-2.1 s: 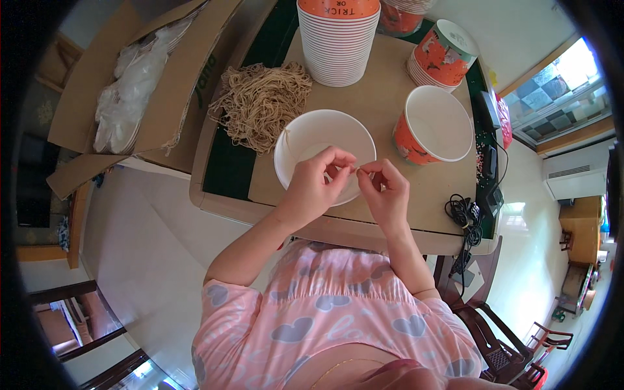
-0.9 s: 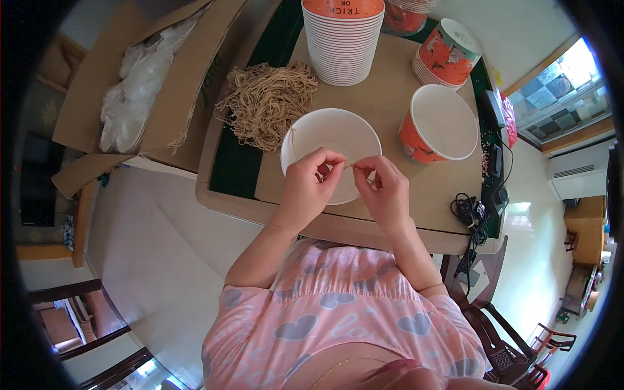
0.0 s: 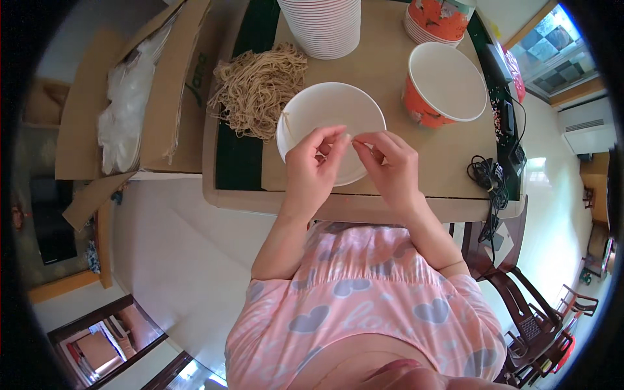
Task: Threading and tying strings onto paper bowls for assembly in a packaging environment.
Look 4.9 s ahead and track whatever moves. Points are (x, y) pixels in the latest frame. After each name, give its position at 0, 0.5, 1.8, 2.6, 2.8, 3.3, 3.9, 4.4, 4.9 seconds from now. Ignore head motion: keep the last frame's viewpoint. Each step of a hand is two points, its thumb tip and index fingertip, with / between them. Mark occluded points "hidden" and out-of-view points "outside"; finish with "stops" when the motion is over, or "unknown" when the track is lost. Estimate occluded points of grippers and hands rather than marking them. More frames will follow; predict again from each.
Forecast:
orange paper bowl with white inside: (331, 125) (335, 122) (350, 169) (340, 149) (341, 153) (349, 162) outside outside (438, 22)
tan paper string: (350, 139) (354, 140) (369, 110) (382, 124) (386, 130) (280, 199) hidden hidden hidden
left hand: (343, 140)/(344, 135) (345, 137)/(341, 138) (354, 97)/(358, 112) (292, 115)/(300, 119) (295, 129)/(307, 129) (295, 116)/(294, 109) (302, 138)/(305, 133) (301, 148)/(303, 146) (319, 192)/(320, 189)
right hand: (359, 146)/(361, 139) (361, 147)/(363, 140) (393, 147)/(397, 141) (379, 108)/(376, 108) (370, 124)/(366, 121) (408, 111)/(381, 74) unknown

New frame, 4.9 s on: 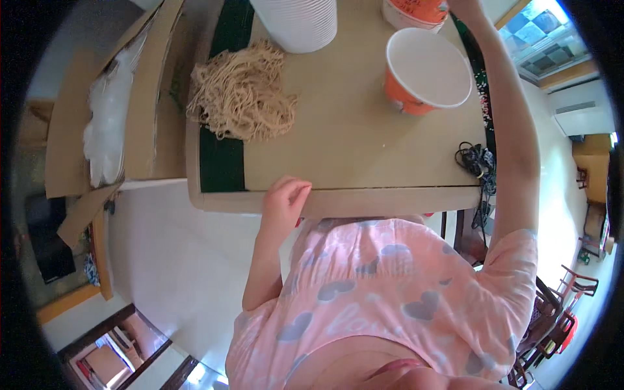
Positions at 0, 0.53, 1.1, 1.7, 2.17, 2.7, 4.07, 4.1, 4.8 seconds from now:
orange paper bowl with white inside: (426, 72) (426, 72) (426, 72) (368, 94) (383, 99) (383, 99) (383, 99) (383, 99) (371, 80)
tan paper string: hidden hidden hidden hidden hidden hidden (488, 150) (490, 147) (403, 184)
left hand: (305, 188)/(306, 185) (290, 177)/(289, 173) (362, 143)/(369, 118) (350, 142)/(351, 133) (291, 148)/(290, 132) (262, 117)/(259, 114) (326, 208)/(323, 206) (326, 208)/(323, 206) (374, 115)/(373, 108)
right hand: outside (352, 214)/(344, 196) (400, 157)/(407, 136) (417, 137)/(440, 118) (481, 96)/(484, 80) (489, 89)/(493, 86) (478, 147)/(463, 155) (478, 145)/(464, 153) (404, 131)/(396, 130)

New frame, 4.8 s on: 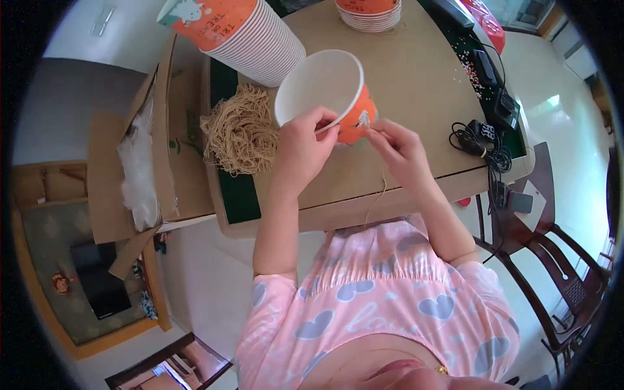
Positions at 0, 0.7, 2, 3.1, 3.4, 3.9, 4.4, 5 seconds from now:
orange paper bowl with white inside: (326, 97) (320, 101) (318, 113) (324, 114) (324, 114) (339, 114) (325, 109) (331, 106)
tan paper string: (383, 185) (384, 183) (384, 173) (316, 160) (350, 144) (370, 132) (350, 131) (329, 135)
left hand: (337, 128)/(335, 122) (343, 131)/(347, 120) (352, 131)/(351, 125) (268, 164)/(272, 153) (275, 168)/(253, 143) (358, 161)/(351, 156) (354, 161)/(345, 154) (309, 134)/(300, 129)
right hand: (370, 134)/(365, 135) (359, 134)/(354, 139) (367, 135)/(368, 137) (357, 130)/(357, 126) (358, 129)/(357, 129) (379, 86)/(372, 87) (348, 112)/(346, 111) (350, 120)/(347, 120)

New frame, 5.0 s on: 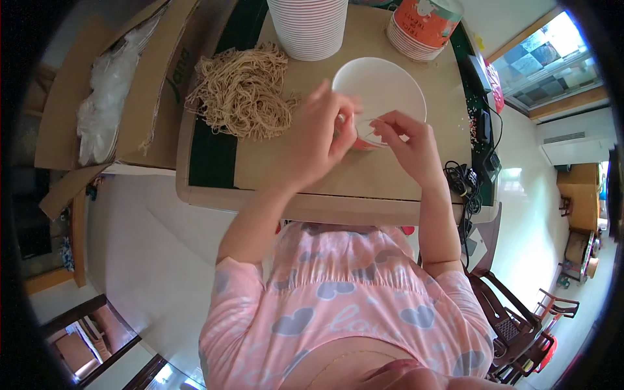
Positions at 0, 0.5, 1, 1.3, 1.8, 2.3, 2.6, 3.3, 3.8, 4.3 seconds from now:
orange paper bowl with white inside: (379, 103) (356, 118) (331, 118) (332, 117) (326, 122) (324, 125) (329, 129) (324, 122) (328, 117) (321, 127)
tan paper string: (364, 129) (364, 163) (392, 124) (385, 121) (370, 123) (367, 135) (311, 133) (353, 156) (348, 148) (347, 146)
left hand: (352, 119)/(348, 111) (383, 135)/(386, 134) (392, 126)/(398, 132) (381, 134)/(385, 139) (367, 132)/(370, 138) (366, 136)/(370, 141) (318, 103)/(317, 89) (345, 153)/(337, 151) (338, 157)/(353, 153) (351, 154)/(348, 153)
right hand: (382, 124)/(377, 122) (397, 118)/(387, 113) (408, 104)/(396, 99) (389, 109)/(376, 105) (390, 123)/(381, 96) (379, 126)/(378, 122) (363, 125)/(369, 124) (360, 147)/(367, 145) (362, 140)/(364, 143) (355, 142)/(357, 140)

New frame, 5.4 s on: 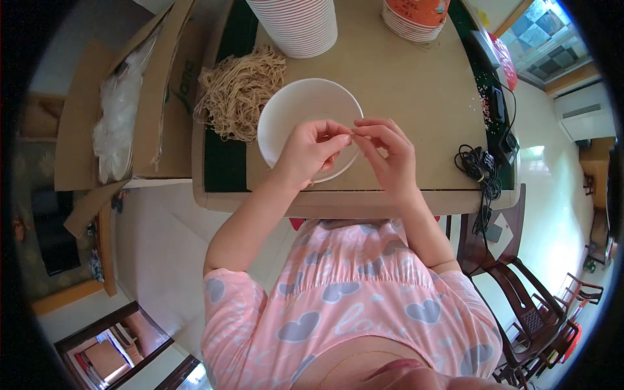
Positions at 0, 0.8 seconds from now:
left hand: (347, 137)/(349, 137) (336, 140)/(335, 134)

